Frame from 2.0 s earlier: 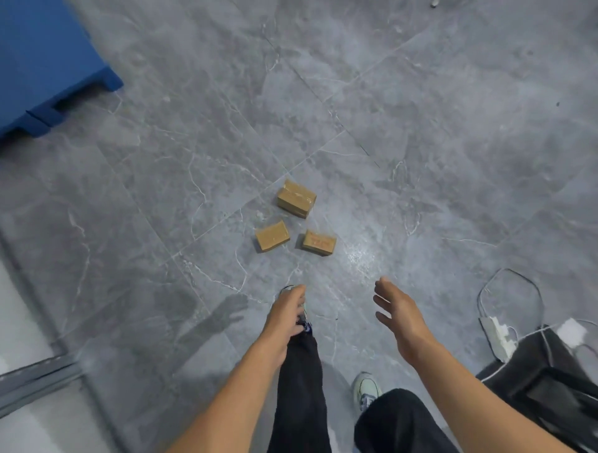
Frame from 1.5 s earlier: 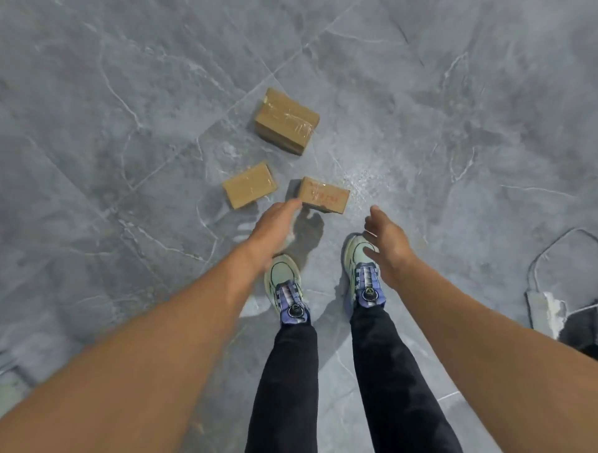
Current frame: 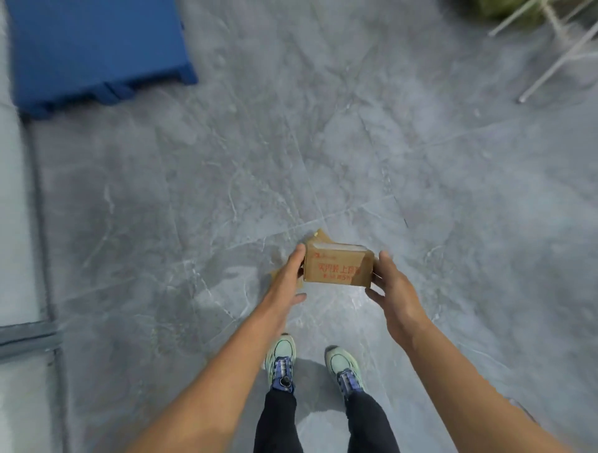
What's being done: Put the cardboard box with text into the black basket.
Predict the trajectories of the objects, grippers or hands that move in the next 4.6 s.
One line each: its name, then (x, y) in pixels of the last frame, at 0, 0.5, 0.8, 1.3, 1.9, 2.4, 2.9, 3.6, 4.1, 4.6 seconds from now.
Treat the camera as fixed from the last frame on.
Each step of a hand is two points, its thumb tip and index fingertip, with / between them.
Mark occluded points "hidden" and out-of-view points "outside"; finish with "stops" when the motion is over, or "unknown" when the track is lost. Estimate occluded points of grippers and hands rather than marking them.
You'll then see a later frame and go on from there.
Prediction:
small cardboard box with red text: (338, 264) (269, 285) outside hidden hidden hidden hidden hidden outside outside
left hand: (300, 245)/(312, 248) (158, 315)/(217, 280) unknown
right hand: (383, 254)/(360, 258) (337, 218)/(300, 250) (26, 348)/(49, 358) unknown

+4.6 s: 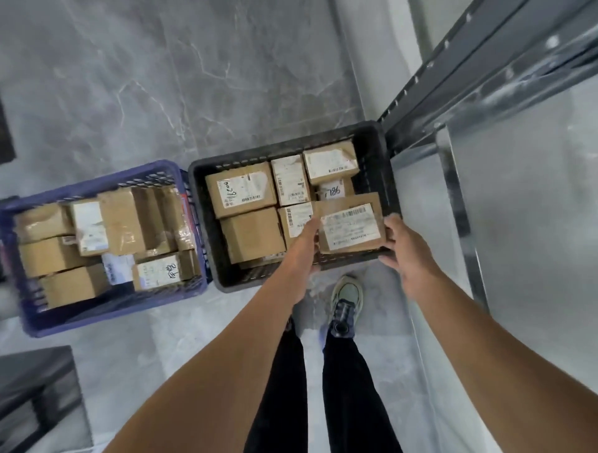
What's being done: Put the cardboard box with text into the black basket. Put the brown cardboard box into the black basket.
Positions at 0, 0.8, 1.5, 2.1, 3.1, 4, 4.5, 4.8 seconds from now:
small cardboard box with red text: (349, 225) (339, 197) (335, 198) (339, 204) (339, 204) hidden hidden hidden
left hand: (319, 216)/(327, 232) (325, 195)/(334, 207) (326, 195)/(326, 205) (322, 186)/(321, 198) unknown
right hand: (390, 217)/(375, 226) (363, 192)/(356, 199) (359, 195)/(351, 200) (379, 185)/(370, 188) unknown

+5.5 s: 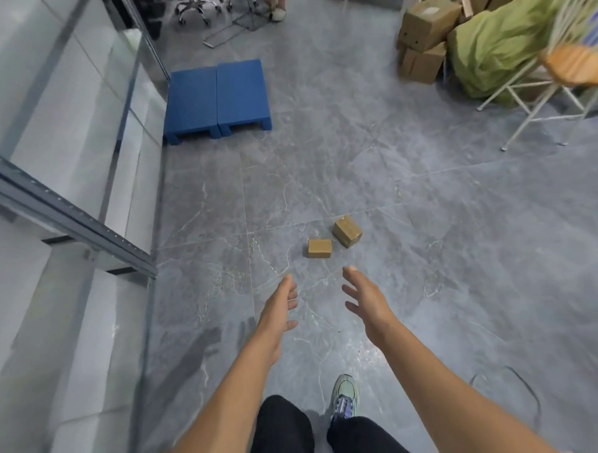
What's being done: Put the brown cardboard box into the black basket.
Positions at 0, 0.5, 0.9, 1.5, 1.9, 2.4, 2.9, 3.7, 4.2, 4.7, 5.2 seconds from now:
small brown box with white and blue label: (320, 248) (320, 248) (320, 248) (320, 247) (320, 246) (292, 203) (226, 169) outside outside outside outside
left hand: (289, 276)/(298, 283) (292, 215)/(297, 228) (299, 210)/(300, 221) (309, 234)/(310, 243) (305, 230)/(310, 238) (270, 192)/(277, 198) (197, 172)/(209, 169) outside unknown
right hand: (349, 267)/(346, 270) (339, 214)/(341, 224) (335, 212)/(338, 221) (331, 236)/(334, 245) (329, 230)/(327, 239) (302, 181)/(298, 190) (236, 129)/(229, 152) outside outside outside outside

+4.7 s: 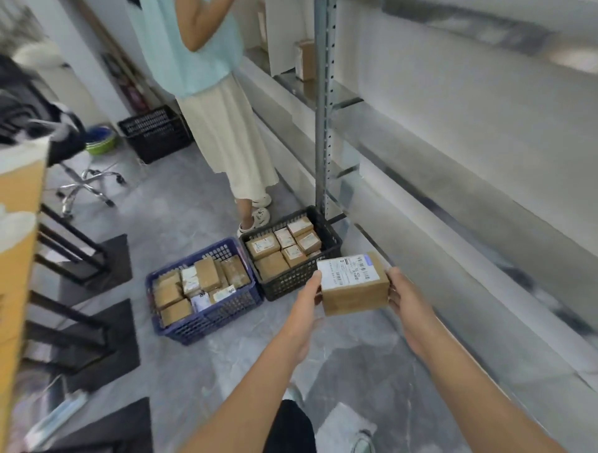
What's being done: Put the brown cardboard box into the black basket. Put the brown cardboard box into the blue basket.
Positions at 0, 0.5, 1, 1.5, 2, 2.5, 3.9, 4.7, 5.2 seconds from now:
small brown box with white and blue label: (353, 284) (303, 231) (297, 209) (311, 210) (314, 234) (317, 243) (312, 239) stops
left hand: (320, 272)/(330, 273) (280, 226)/(291, 235) (276, 213)/(286, 219) (296, 211)/(305, 220) (303, 232)/(309, 241) (309, 239)/(313, 250) (304, 236)/(304, 244) (299, 145)/(300, 157) (321, 114)/(327, 126)
right hand: (393, 271)/(368, 276) (329, 222)/(316, 229) (316, 203)/(305, 209) (322, 204)/(318, 209) (323, 232)/(319, 234) (324, 240)/(323, 243) (317, 233)/(321, 237) (325, 148)/(320, 151) (352, 115)/(358, 125)

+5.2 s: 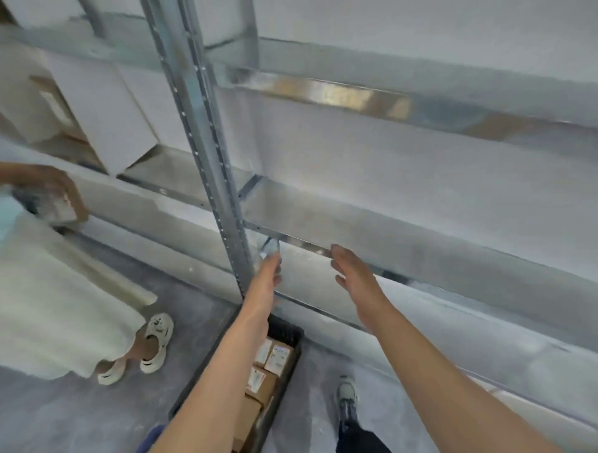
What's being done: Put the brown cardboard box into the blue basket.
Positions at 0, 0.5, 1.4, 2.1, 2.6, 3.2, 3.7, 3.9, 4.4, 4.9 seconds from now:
left hand: (278, 255)/(284, 259) (451, 273)/(443, 276) outside unknown
right hand: (332, 246)/(329, 243) (566, 309)/(532, 290) unknown

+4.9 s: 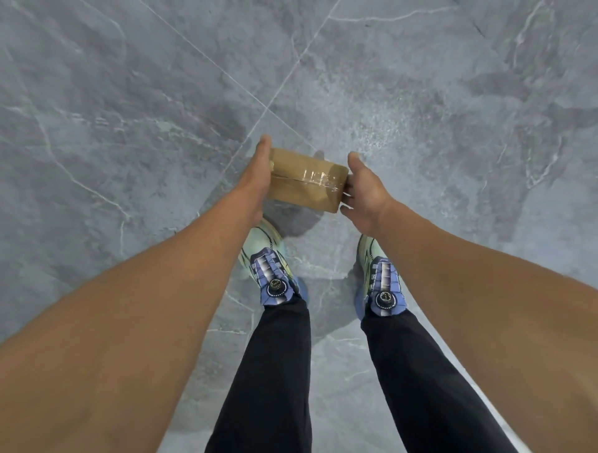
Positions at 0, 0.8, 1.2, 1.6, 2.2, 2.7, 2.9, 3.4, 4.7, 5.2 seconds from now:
larger taped brown cardboard box: (306, 180) hidden hidden hidden hidden hidden hidden hidden outside outside

